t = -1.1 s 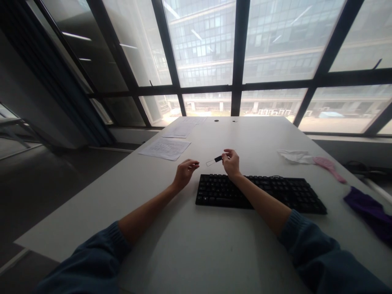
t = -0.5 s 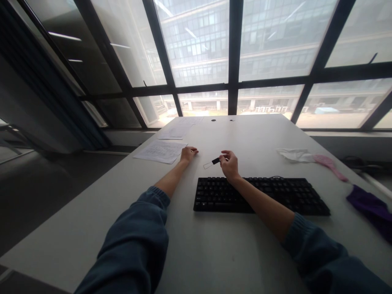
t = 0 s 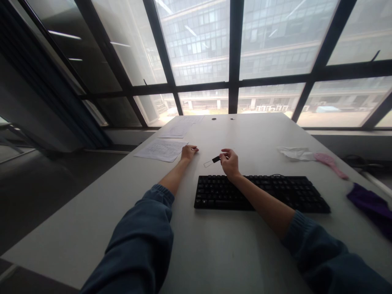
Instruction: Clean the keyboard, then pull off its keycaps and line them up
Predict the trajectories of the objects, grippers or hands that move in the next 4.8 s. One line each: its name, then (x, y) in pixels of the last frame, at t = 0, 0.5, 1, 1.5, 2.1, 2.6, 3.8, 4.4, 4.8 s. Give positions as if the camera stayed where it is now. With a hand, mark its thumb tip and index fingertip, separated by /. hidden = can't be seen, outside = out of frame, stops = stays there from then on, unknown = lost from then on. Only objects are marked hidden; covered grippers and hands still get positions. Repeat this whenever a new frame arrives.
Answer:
black wire keycap puller: (216, 159) (216, 159) (216, 159) (217, 157) (213, 160) (213, 161) (208, 167) stops
left hand: (198, 150)/(197, 147) (198, 151)/(197, 146) (198, 150)/(196, 145) (190, 141)/(190, 138) (210, 171)/(212, 172) (208, 171)/(211, 171) (207, 171)/(209, 171) (212, 176)/(212, 174) (214, 177)/(213, 176)
right hand: (220, 154)/(221, 151) (220, 153)/(221, 151) (220, 154)/(221, 151) (222, 151)/(223, 149) (212, 153)/(213, 147) (210, 161)/(211, 167) (206, 170)/(211, 175) (209, 170)/(213, 174) (209, 170)/(214, 175)

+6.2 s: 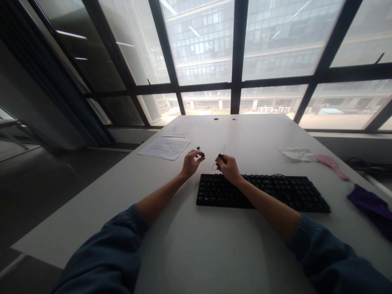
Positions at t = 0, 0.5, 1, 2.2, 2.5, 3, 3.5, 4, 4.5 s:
black wire keycap puller: (220, 157) (220, 156) (220, 156) (215, 164) (216, 167) (217, 166) (220, 161) (221, 159) (224, 158)
small black keycap: (203, 156) (203, 148) stops
small black keycap: hidden hidden hidden hidden hidden hidden hidden (217, 171) (211, 155)
left hand: (204, 158)/(204, 155) (203, 149)/(203, 142) (201, 146)/(202, 142) (209, 170)/(213, 169) (214, 176)/(216, 175) (217, 175)/(218, 174) (217, 174)/(217, 168) (217, 173)/(219, 171) (212, 155)/(212, 154)
right hand: (216, 158)/(216, 163) (216, 158)/(216, 163) (216, 158)/(216, 162) (213, 167)/(217, 173) (214, 170)/(217, 175) (216, 167)/(218, 173) (217, 164)/(218, 170) (219, 162)/(219, 167) (220, 159)/(220, 164)

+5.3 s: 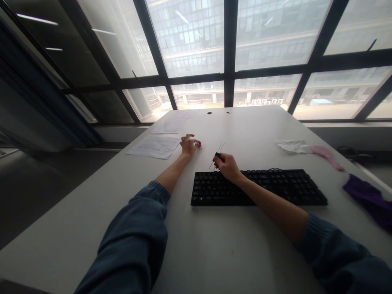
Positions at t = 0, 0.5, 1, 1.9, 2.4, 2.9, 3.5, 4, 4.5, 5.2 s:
black wire keycap puller: (218, 155) (218, 155) (217, 155) (220, 152) (215, 159) (216, 163) (217, 162) (219, 160) (222, 156) (224, 155)
small black keycap: hidden hidden hidden hidden hidden hidden hidden hidden (217, 169) (204, 146)
left hand: (200, 145)/(200, 143) (199, 144)/(199, 142) (199, 144)/(199, 143) (202, 143)/(205, 143) (210, 164)/(213, 165) (212, 171)/(215, 171) (217, 174)/(216, 173) (216, 170)/(217, 169) (217, 172)/(218, 168) (204, 147)/(205, 145)
right hand: (215, 158)/(214, 162) (214, 158)/(214, 162) (214, 158)/(214, 162) (217, 154)/(216, 158) (214, 162)/(217, 168) (214, 166)/(216, 172) (216, 166)/(220, 172) (217, 163)/(218, 168) (219, 159)/(219, 165) (220, 157)/(220, 162)

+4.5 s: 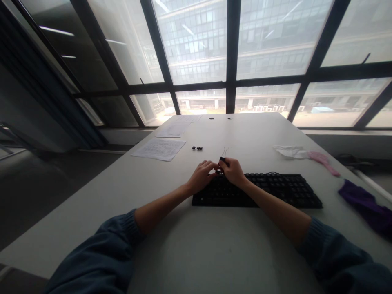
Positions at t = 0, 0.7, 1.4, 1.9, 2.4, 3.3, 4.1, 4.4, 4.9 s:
black wire keycap puller: (222, 159) (224, 158) (224, 158) (225, 157) (227, 158) (223, 165) (226, 161) (229, 158) (231, 157)
small black keycap: (217, 171) (206, 150) stops
small black keycap: hidden hidden hidden hidden hidden hidden hidden (223, 171) (208, 147)
left hand: (218, 174)/(219, 171) (206, 151)/(207, 149) (204, 148)/(204, 147) (203, 145)/(203, 143) (212, 156)/(216, 156) (221, 177)/(222, 175) (223, 172)/(224, 170) (222, 173)/(224, 170) (209, 147)/(210, 146)
right hand: (220, 162)/(220, 168) (221, 160)/(220, 165) (221, 160)/(220, 165) (221, 159)/(221, 164) (224, 160)/(225, 165) (221, 168)/(225, 173) (224, 163)/(225, 168) (226, 161)/(226, 166) (226, 158)/(226, 163)

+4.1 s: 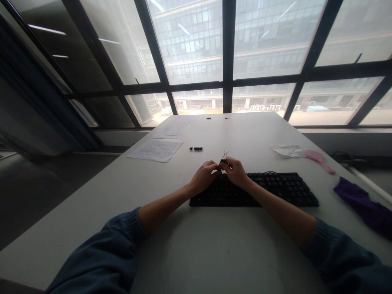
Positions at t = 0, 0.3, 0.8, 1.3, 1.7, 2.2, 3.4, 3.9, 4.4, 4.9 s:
small black keycap: hidden (220, 171) (205, 147) stops
left hand: (220, 172)/(222, 171) (220, 173)/(222, 170) (206, 148)/(207, 147) (205, 148)/(205, 147) (204, 148)/(204, 146) (204, 149)/(204, 145) (217, 171)/(221, 171) (216, 170)/(220, 170) (225, 176)/(225, 174) (225, 172)/(225, 173)

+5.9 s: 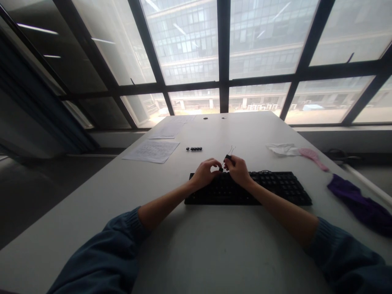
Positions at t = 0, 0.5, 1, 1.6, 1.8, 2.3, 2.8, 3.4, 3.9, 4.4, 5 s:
small black keycap: (221, 169) (205, 146) (205, 148) (205, 150) (205, 149) (205, 149) (205, 149) (204, 150) (205, 149) (204, 149) hidden
left hand: (220, 170)/(221, 167) (205, 148)/(207, 146) (204, 150)/(205, 147) (204, 147)/(204, 140) (203, 146)/(203, 140) (204, 149)/(204, 146) (204, 148)/(205, 149) (204, 150)/(205, 148) (204, 149)/(205, 149) (204, 149)/(205, 148) (211, 146)/(213, 145)

